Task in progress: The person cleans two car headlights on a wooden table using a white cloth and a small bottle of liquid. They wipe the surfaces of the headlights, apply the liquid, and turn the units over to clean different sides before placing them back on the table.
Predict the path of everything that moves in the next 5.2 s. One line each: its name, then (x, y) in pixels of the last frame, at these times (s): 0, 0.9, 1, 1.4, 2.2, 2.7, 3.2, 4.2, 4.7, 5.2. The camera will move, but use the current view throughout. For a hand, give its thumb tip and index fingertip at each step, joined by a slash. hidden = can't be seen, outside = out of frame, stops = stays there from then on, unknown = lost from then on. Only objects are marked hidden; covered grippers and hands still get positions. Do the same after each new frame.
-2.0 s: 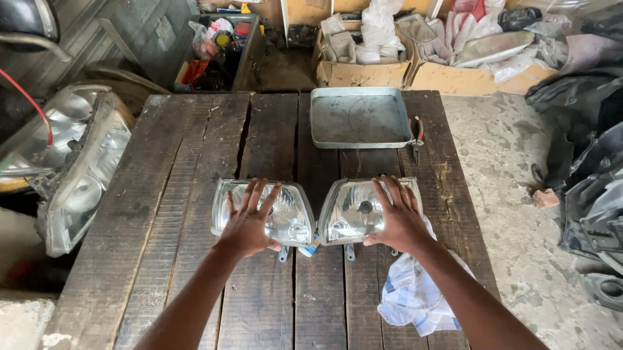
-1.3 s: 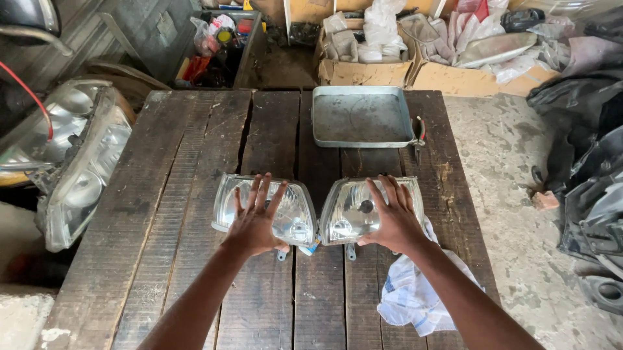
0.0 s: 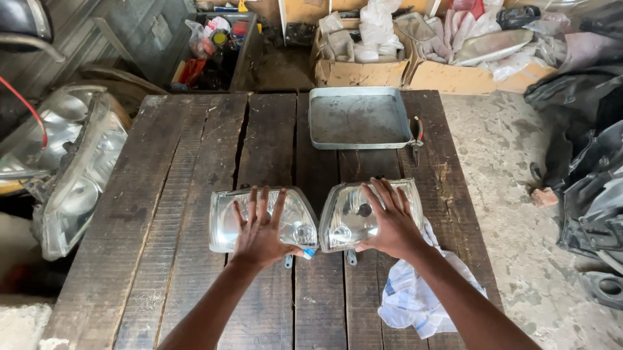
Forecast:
small white bottle with blue label: (309, 253) (309, 253) (309, 253) (309, 253) (333, 263) (315, 268) (313, 264) (316, 259) stops
left hand: (303, 252)/(284, 188) (305, 241)/(280, 188) (305, 237)/(281, 190) (312, 269)/(310, 271) (338, 285)/(315, 250) (324, 273)/(308, 256) (327, 269)/(311, 251) (294, 273)/(285, 250) unknown
right hand: (355, 251)/(362, 187) (344, 250)/(355, 184) (342, 250)/(355, 185) (342, 247)/(358, 188) (342, 239)/(356, 183) stops

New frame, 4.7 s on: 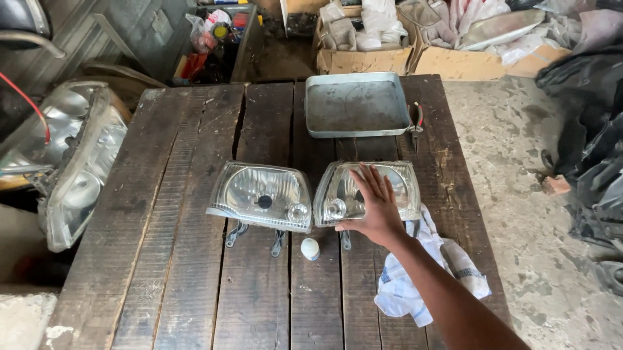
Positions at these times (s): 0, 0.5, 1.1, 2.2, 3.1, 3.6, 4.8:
clear car headlight with black housing: (261, 196) (261, 196) (258, 192) (242, 201) (279, 197) (258, 196) (225, 128)
right hand: (332, 229)/(350, 170) (333, 229)/(351, 170) (332, 229)/(348, 171) (348, 222)/(352, 178) (351, 221)/(354, 179) (347, 221)/(353, 177) (369, 193)/(378, 180)

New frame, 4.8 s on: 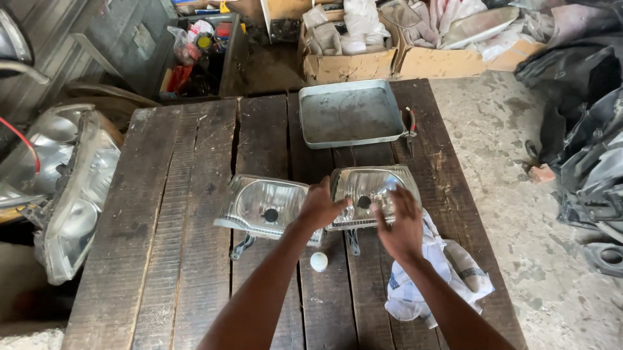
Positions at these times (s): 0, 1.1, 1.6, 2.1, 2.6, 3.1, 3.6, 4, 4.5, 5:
clear car headlight with black housing: (372, 197) (382, 185) (379, 182) (371, 180) (359, 178) (362, 187) (358, 187) (358, 194) (341, 194) (343, 200)
left hand: (352, 205)/(328, 181) (352, 226)/(332, 193) (341, 227)/(323, 191) (329, 218)/(314, 183) (317, 216)/(301, 184) (307, 218)/(296, 193) (297, 201)/(297, 187) (284, 186)/(284, 166) (282, 188)/(278, 175) (281, 193)/(271, 169)
right hand: (376, 204)/(384, 191) (456, 147)/(438, 174) (435, 163)/(427, 166) (441, 173)/(428, 161) (433, 173)/(423, 170) (436, 161)/(429, 172) (407, 166)/(399, 164) (411, 181)/(393, 157) (396, 160)/(376, 144) (400, 177)/(377, 142)

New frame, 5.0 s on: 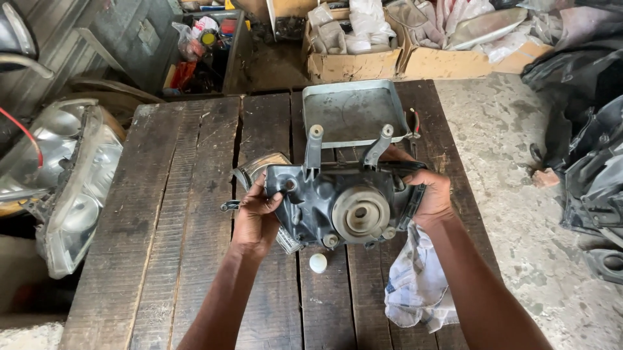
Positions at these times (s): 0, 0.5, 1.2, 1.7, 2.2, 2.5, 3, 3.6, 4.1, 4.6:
clear car headlight with black housing: (344, 202) (340, 201) (334, 199) (339, 192) (335, 186) (337, 181) (343, 170) (335, 159) (331, 171) (336, 173)
left hand: (281, 194)/(271, 168) (278, 196)/(267, 165) (274, 192)/(264, 161) (274, 177)/(263, 151) (266, 179)/(260, 160) (268, 185)/(265, 160) (309, 202)/(281, 167) (286, 165)/(279, 185) (266, 172)/(263, 191) (275, 148)/(271, 171)
right hand: (402, 180)/(379, 144) (403, 174)/(386, 154) (396, 171)/(380, 153) (396, 160)/(376, 154) (402, 145)/(379, 135) (394, 153)/(376, 150) (398, 166)/(376, 174) (412, 137)/(391, 152) (397, 137)/(384, 158) (402, 138)/(407, 173)

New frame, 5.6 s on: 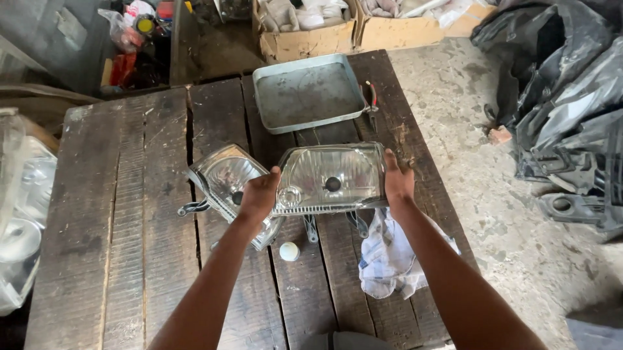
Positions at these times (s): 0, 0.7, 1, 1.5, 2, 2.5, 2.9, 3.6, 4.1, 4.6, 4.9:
clear car headlight with black housing: (232, 190) (232, 190) (232, 190) (232, 190) (232, 190) (232, 190) (241, 201) (228, 210) (228, 207) (229, 208) (235, 208)
clear car headlight with black housing: (329, 179) (349, 183) (353, 174) (350, 173) (342, 169) (340, 174) (337, 178) (326, 181) (319, 169) stops
white cloth with blue stripes: (391, 255) (391, 255) (391, 255) (391, 255) (391, 255) (391, 255) (391, 255) (391, 255) (391, 255) (391, 255) (405, 253)
left hand: (277, 175)/(281, 194) (305, 169)/(305, 179) (290, 156)/(294, 170) (289, 154)/(290, 161) (306, 157)/(293, 161) (274, 157)/(268, 155) (219, 167)/(211, 161) (217, 179)/(189, 176) (215, 179)/(185, 174) (214, 179)/(187, 175) (221, 180)/(194, 176)
right hand: (388, 153)/(387, 177) (401, 159)/(398, 169) (403, 151)/(405, 153) (406, 150)/(408, 151) (379, 150)/(388, 157) (373, 160)/(391, 163) (373, 158)/(393, 159) (360, 171)/(379, 161) (274, 262)/(282, 239) (321, 231)/(334, 241) (366, 254)/(376, 248)

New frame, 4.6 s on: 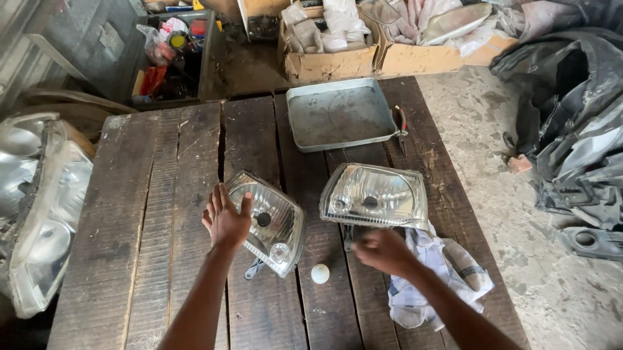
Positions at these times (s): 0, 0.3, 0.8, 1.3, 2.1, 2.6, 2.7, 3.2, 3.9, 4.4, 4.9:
clear car headlight with black housing: (374, 196) (374, 196) (374, 196) (374, 196) (374, 196) (374, 196) (374, 196) (374, 196) (374, 196) (374, 196) (383, 177)
white cloth with blue stripes: (436, 276) (436, 276) (440, 282) (398, 285) (386, 228) (410, 241) (419, 249) (438, 261) (446, 273) (403, 254) (414, 240)
left hand: (249, 190)/(221, 185) (256, 191)/(228, 186) (288, 198)/(275, 180) (361, 231)/(362, 218) (359, 201)/(346, 219) (356, 201)/(345, 214) (371, 206)/(359, 217) (390, 217)/(382, 226) (381, 199)/(394, 202) (368, 193)/(366, 197) (364, 194)/(358, 154)
right hand: (353, 249)/(364, 260) (391, 275)/(401, 269) (400, 280)/(403, 268) (420, 252)/(420, 256) (399, 192)/(394, 208) (411, 204)/(396, 200) (408, 202)/(392, 197) (437, 192)/(421, 187) (412, 203)/(402, 207) (388, 202)/(376, 205) (408, 194)/(392, 201)

